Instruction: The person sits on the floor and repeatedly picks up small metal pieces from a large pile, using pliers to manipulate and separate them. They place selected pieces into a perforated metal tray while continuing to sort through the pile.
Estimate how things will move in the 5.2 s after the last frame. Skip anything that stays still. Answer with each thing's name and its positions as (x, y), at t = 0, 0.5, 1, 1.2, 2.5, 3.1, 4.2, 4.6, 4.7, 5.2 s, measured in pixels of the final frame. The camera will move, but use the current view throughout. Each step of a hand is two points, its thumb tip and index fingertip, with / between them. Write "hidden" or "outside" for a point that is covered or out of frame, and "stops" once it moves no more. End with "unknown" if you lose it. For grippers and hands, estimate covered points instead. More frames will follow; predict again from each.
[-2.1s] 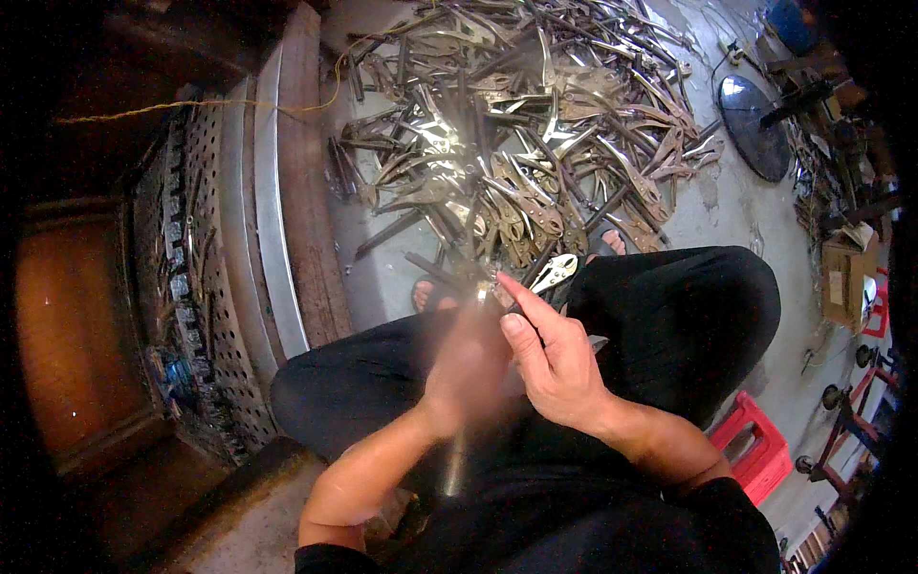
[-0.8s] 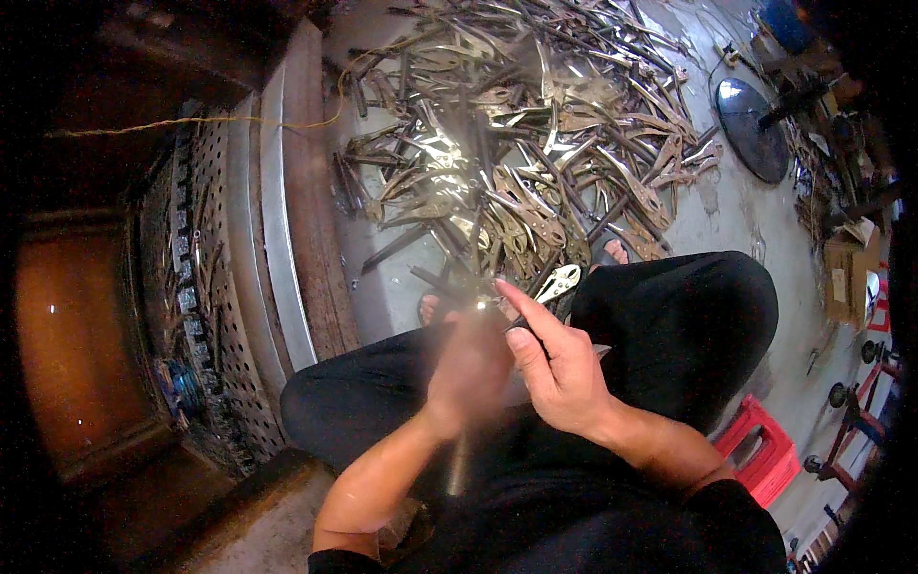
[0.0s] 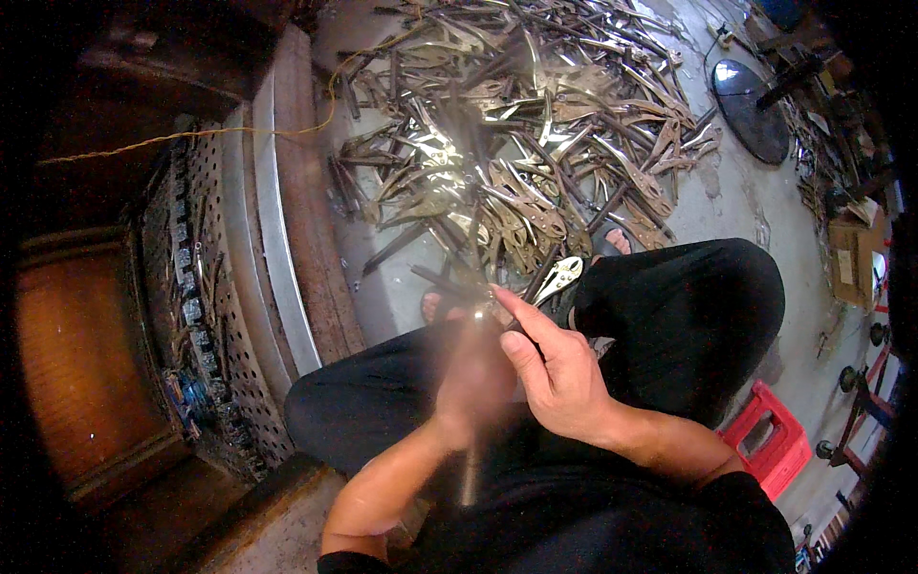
black utility knife: (516, 329) (515, 327) (586, 284) (598, 294) (516, 351) (518, 347) (518, 352) (524, 318) (552, 296) (570, 277)
steel locking pliers: (476, 390) (469, 390) (480, 328) (481, 334) (489, 349) (499, 349) (494, 352) (491, 325) (341, 355) (212, 345)
left hand: (500, 369)/(512, 335) (486, 360)/(498, 312) (479, 327)/(462, 286) (484, 346)/(479, 292) (525, 377)/(497, 324) (510, 375)/(479, 304) (518, 379)/(502, 325) (509, 369)/(490, 305) (365, 361)/(363, 305) (179, 338)/(192, 331)
right hand: (508, 339)/(502, 292) (509, 339)/(499, 295) (585, 271)/(560, 245) (609, 253)/(574, 234) (512, 362)/(488, 313) (509, 360)/(493, 322) (515, 363)/(495, 331) (529, 312)/(505, 307) (559, 283)/(524, 276) (573, 256)/(545, 260)

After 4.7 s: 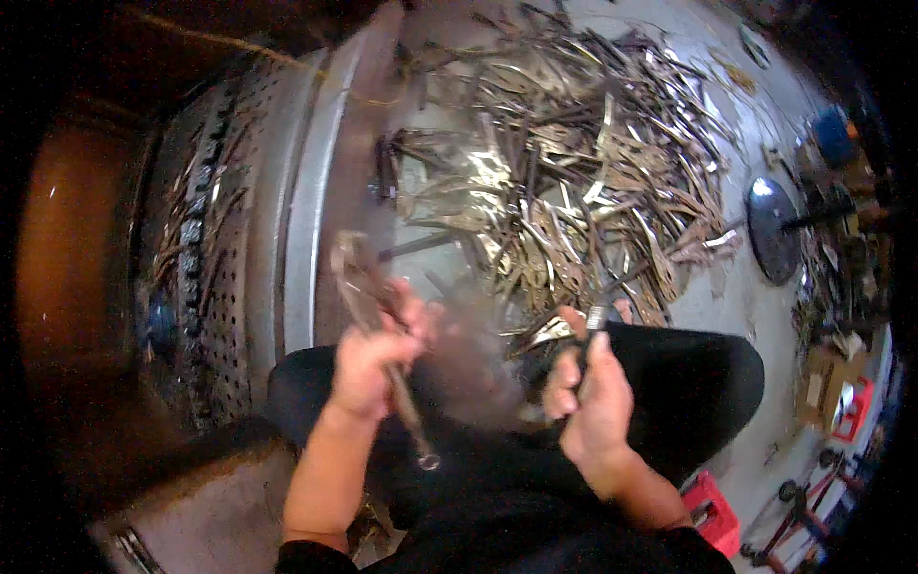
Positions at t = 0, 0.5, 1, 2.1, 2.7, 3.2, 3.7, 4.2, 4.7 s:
black utility knife: (587, 344) (600, 333) (782, 346) (806, 381) (806, 379) (799, 386) (812, 375) (808, 370) (801, 385)
steel locking pliers: (379, 333) (204, 264) hidden hidden hidden hidden hidden hidden hidden
left hand: (406, 348)/(416, 292) (174, 243)/(189, 241) (277, 191)/(287, 183) (547, 249)/(572, 240) (514, 282)/(526, 272) (572, 217)/(576, 194) (566, 135)/(553, 109) (592, 186)/(584, 176) (638, 152)/(633, 137)
right hand: (599, 335)/(565, 319) (611, 316)/(580, 311) (794, 331)/(771, 290) (821, 342)/(800, 303) (819, 353)/(801, 313) (819, 372)/(806, 329) (800, 365)/(784, 337) (801, 347)/(780, 322) (806, 353)/(787, 323)

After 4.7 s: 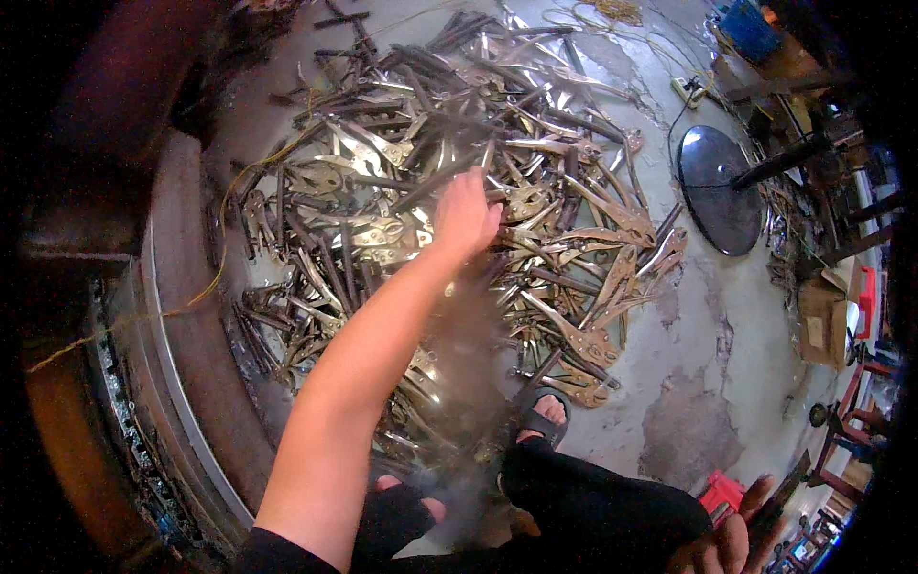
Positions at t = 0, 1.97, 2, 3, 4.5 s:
black utility knife: (767, 511) (621, 424) stops
steel locking pliers: hidden (452, 406) (451, 410) (473, 412) (444, 466)
left hand: (488, 201)/(475, 182) (426, 411)/(426, 408) (427, 414)/(425, 411) (490, 424)/(490, 413) (461, 456)/(472, 441)
right hand: (767, 502)/(744, 467) (630, 400)/(629, 402) (628, 402)/(633, 401) (516, 415)/(515, 379) (521, 441)/(510, 416)

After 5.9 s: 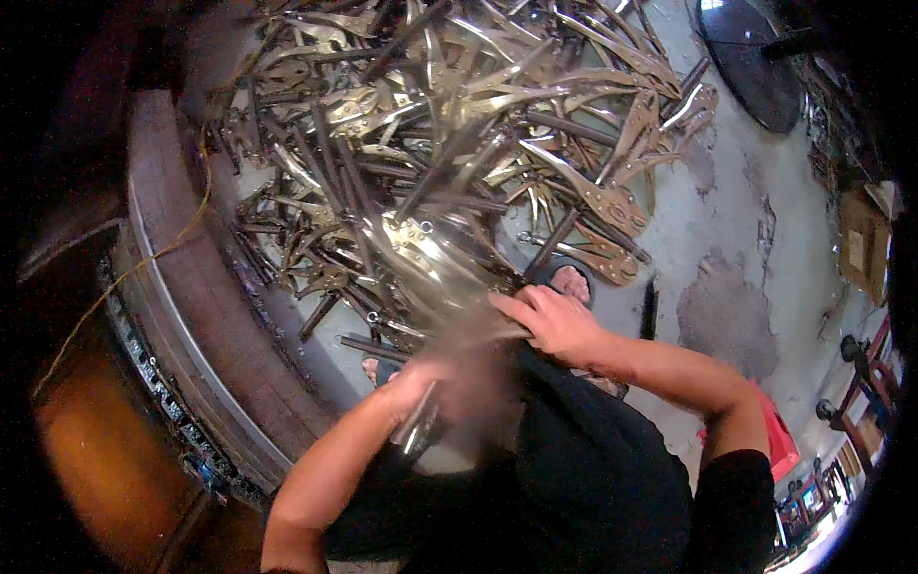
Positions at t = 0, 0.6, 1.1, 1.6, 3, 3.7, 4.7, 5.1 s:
steel locking pliers: (502, 319) (529, 290) (437, 342) (335, 401) (382, 406) (404, 427) (293, 547) (286, 554)
steel locking pliers: (445, 380) (440, 280) hidden hidden hidden hidden hidden hidden
steel locking pliers: hidden hidden hidden (449, 319) (439, 346) (458, 383) hidden hidden
left hand: (461, 375)/(470, 363) (466, 311)/(413, 268) (437, 387)/(427, 341) (333, 423)/(374, 371) (413, 419)/(415, 385) (427, 423)/(445, 389) (302, 559)/(300, 511) (250, 551)/(304, 545)
right hand: (526, 334)/(496, 299) (531, 338)/(516, 302) (454, 339)/(459, 328) (499, 300)/(484, 289) (485, 364)/(453, 337) (483, 345)/(434, 339) (660, 304)/(678, 292) (647, 280)/(654, 278)

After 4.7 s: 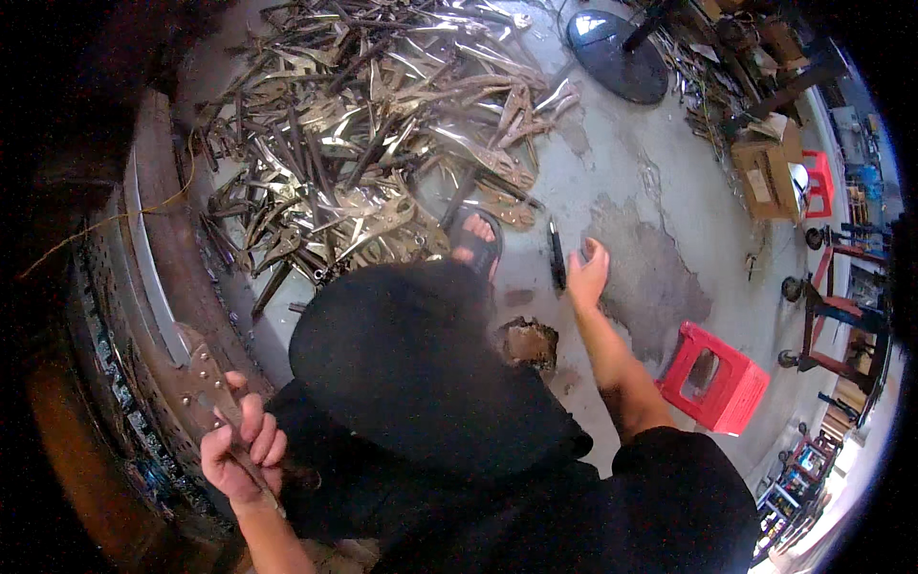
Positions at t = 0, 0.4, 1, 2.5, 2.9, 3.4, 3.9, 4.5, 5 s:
black utility knife: (556, 255) (561, 256) (253, 355) (246, 362) (271, 334) (258, 369) (271, 371) (261, 363) (307, 310)
steel locking pliers: (215, 409) (206, 409) (223, 406) (247, 401) (264, 359) (266, 366) (270, 372) (293, 345) (139, 373)
left hand: (220, 422)/(233, 367) (168, 409)/(227, 387) (188, 422)/(246, 372) (257, 412)/(266, 372) (295, 377)/(256, 341) (295, 388)/(286, 379) (317, 402)/(268, 368) (310, 378)/(281, 325) (145, 358)/(149, 357)
right hand: (563, 249)/(578, 239) (551, 240)/(558, 239) (252, 336)/(262, 335) (248, 371)/(245, 331) (256, 298)/(258, 284) (254, 369)/(251, 337) (273, 382)/(271, 348) (268, 356)/(268, 349) (305, 260)/(297, 245)

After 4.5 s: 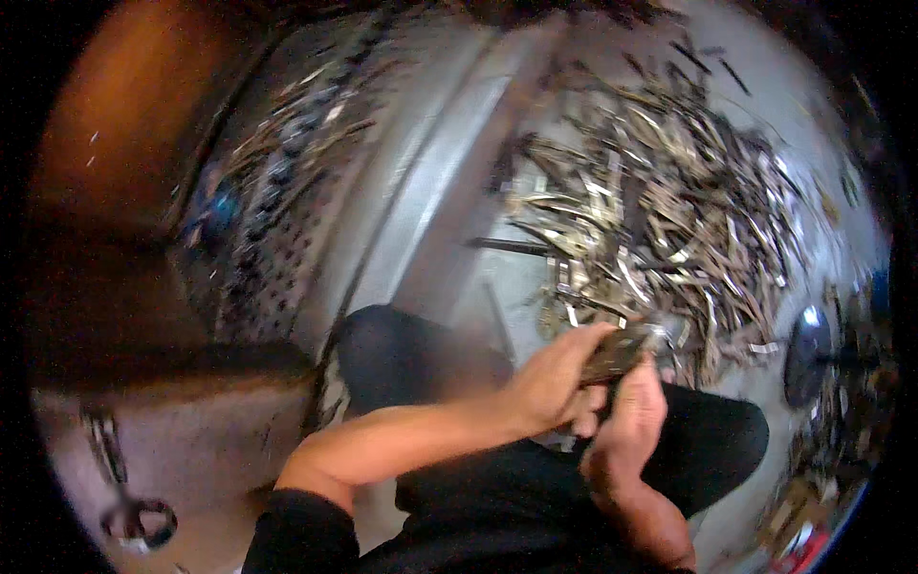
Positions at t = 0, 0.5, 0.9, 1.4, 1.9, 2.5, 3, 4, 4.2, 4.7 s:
black utility knife: (631, 366) (676, 368) (741, 394) (728, 404) (708, 399) (633, 374) (620, 378) (618, 382) (620, 373) (642, 380)
steel locking pliers: (610, 359) (368, 165) hidden hidden hidden hidden hidden hidden hidden hidden
steel locking pliers: hidden hidden hidden (618, 299) (624, 298) (556, 379) (556, 412) (561, 415) (571, 412) (569, 339)
left hand: (600, 391)/(609, 334) (394, 167)/(394, 169) (399, 147)/(391, 122) (610, 305)/(622, 293) (604, 312)/(617, 287) (570, 386)/(595, 377) (577, 430)/(596, 358) (579, 438)/(605, 371) (591, 431)/(606, 360) (575, 383)/(589, 350)
right hand: (634, 365)/(610, 348) (704, 347)/(682, 317) (762, 379)/(751, 348) (754, 390)/(743, 358) (734, 387)/(716, 361) (639, 371)/(627, 349) (616, 381)/(625, 345) (613, 384)/(622, 348) (620, 373)/(626, 341) (654, 372)/(642, 342)

